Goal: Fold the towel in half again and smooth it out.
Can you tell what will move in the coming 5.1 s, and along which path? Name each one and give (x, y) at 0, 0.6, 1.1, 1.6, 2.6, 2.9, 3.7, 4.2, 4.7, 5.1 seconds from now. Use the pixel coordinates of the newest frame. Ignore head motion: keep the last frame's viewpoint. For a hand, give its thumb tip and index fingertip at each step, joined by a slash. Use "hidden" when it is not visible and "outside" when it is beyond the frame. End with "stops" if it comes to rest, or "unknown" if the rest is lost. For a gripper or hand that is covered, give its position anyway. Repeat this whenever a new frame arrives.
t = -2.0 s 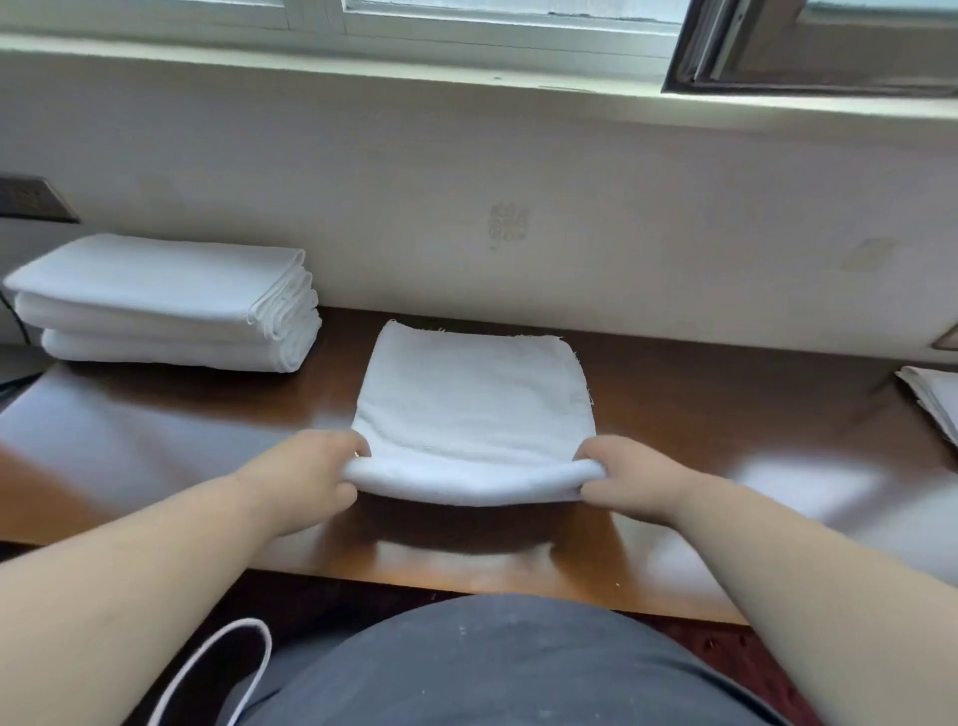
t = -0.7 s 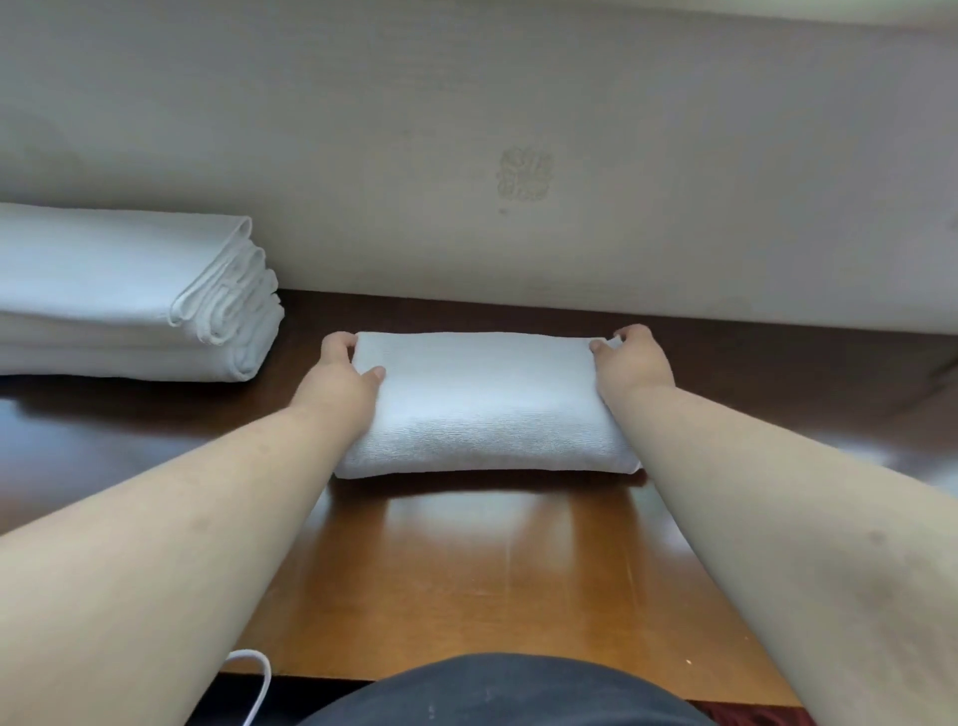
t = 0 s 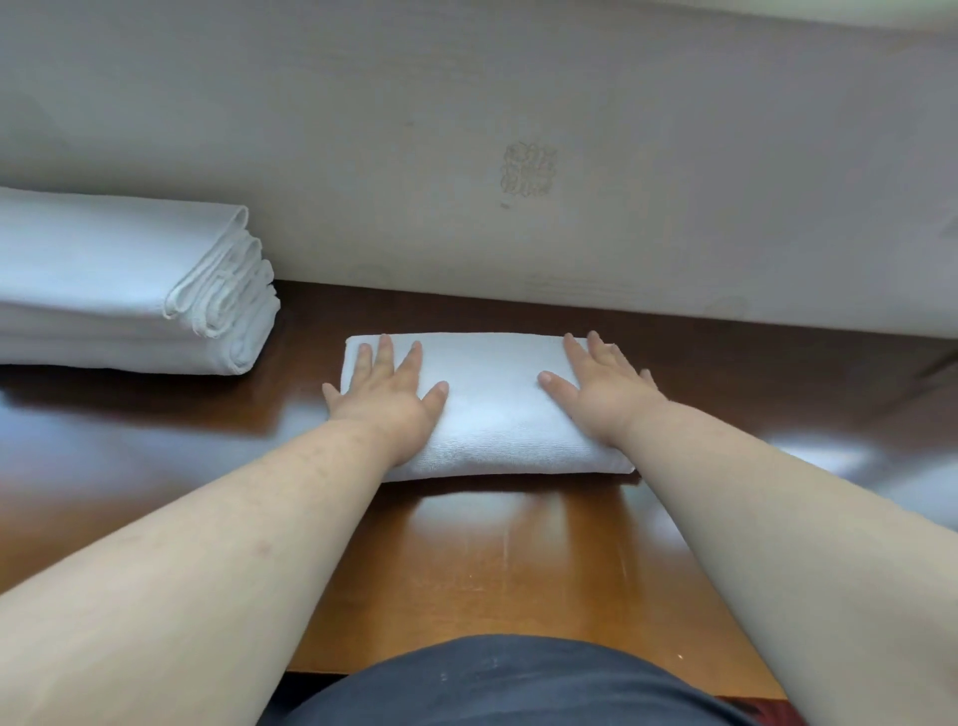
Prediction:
white towel: (488, 404) (480, 407) (470, 399) (157, 173) outside outside outside outside outside outside
left hand: (438, 381)/(415, 341) (369, 389)/(351, 424) (316, 370)/(315, 382) (67, 147)/(111, 191) outside outside outside outside outside outside
right hand: (544, 375)/(569, 337) (597, 392)/(608, 409) (610, 375)/(610, 365) (453, 209)/(474, 210) (28, 0)/outside (82, 115)/(61, 44) (161, 207)/(220, 200) (86, 158)/(155, 116) outside/(126, 163) (50, 137)/(165, 143)

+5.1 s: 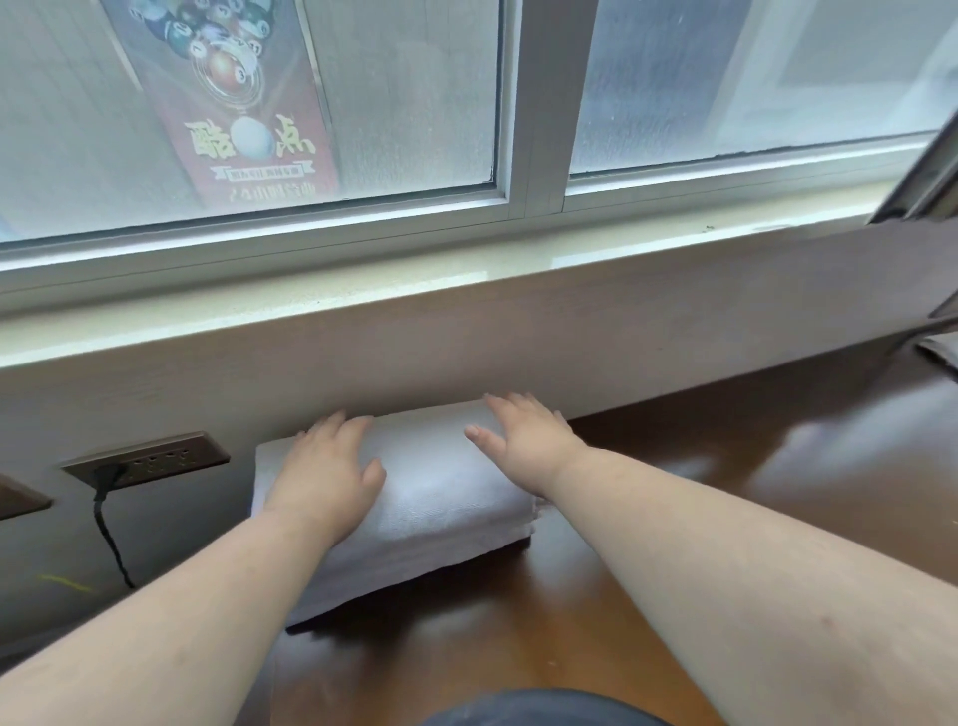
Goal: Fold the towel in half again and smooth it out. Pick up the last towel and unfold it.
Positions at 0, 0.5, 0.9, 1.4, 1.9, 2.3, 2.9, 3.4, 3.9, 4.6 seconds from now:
white towel: (419, 479) (363, 467) stops
left hand: (367, 457)/(361, 415) (622, 428)/(606, 389) outside outside outside outside outside outside outside outside
right hand: (471, 425)/(488, 392) (725, 437)/(736, 401) outside outside outside outside outside outside outside outside

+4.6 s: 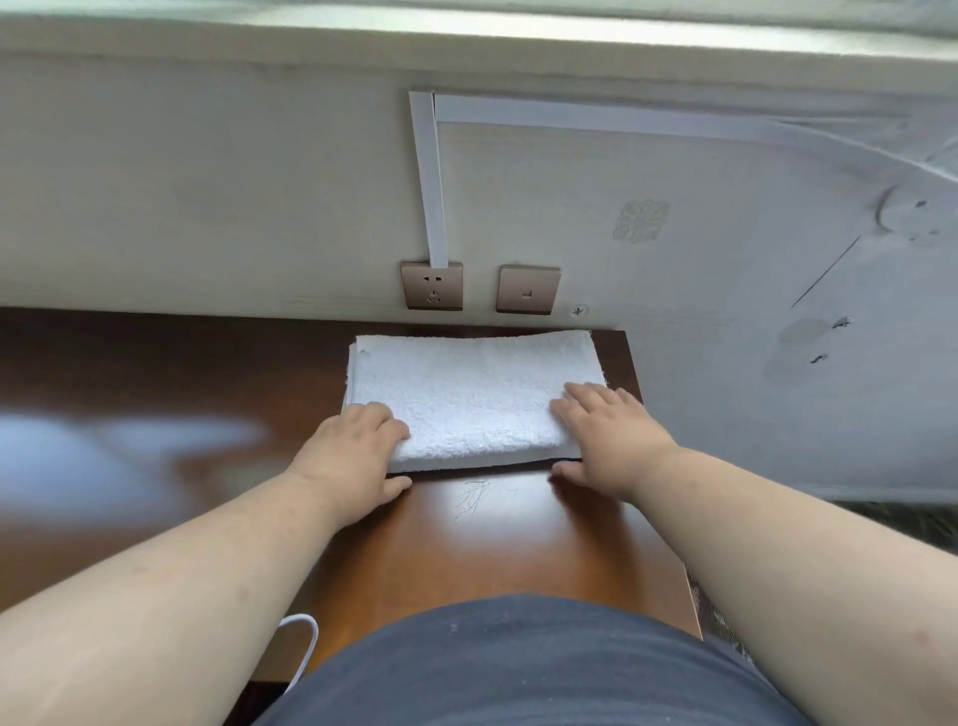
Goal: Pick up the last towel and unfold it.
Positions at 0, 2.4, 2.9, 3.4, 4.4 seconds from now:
white terry towel: (473, 398) outside outside outside outside
left hand: (410, 476)/(408, 425) outside unknown
right hand: (559, 465)/(555, 404) outside outside outside outside

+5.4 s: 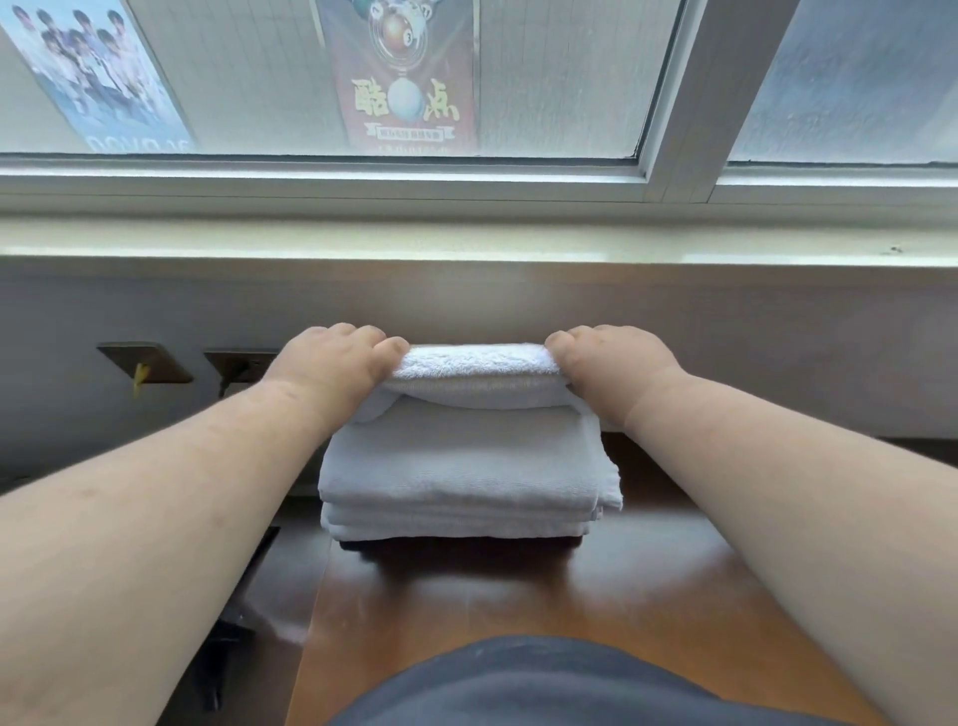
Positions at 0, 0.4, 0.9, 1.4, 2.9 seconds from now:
white terry towel: (476, 374) (468, 411) (471, 424) stops
left hand: (347, 380)/(401, 339) (335, 459)/(386, 413) (365, 426)/(335, 409) (355, 362)/(323, 399) (463, 396)/(469, 364)
right hand: (587, 369)/(563, 350) (569, 458)/(565, 425) (586, 428)/(604, 423) (572, 435)/(578, 450) (524, 382)/(524, 351)

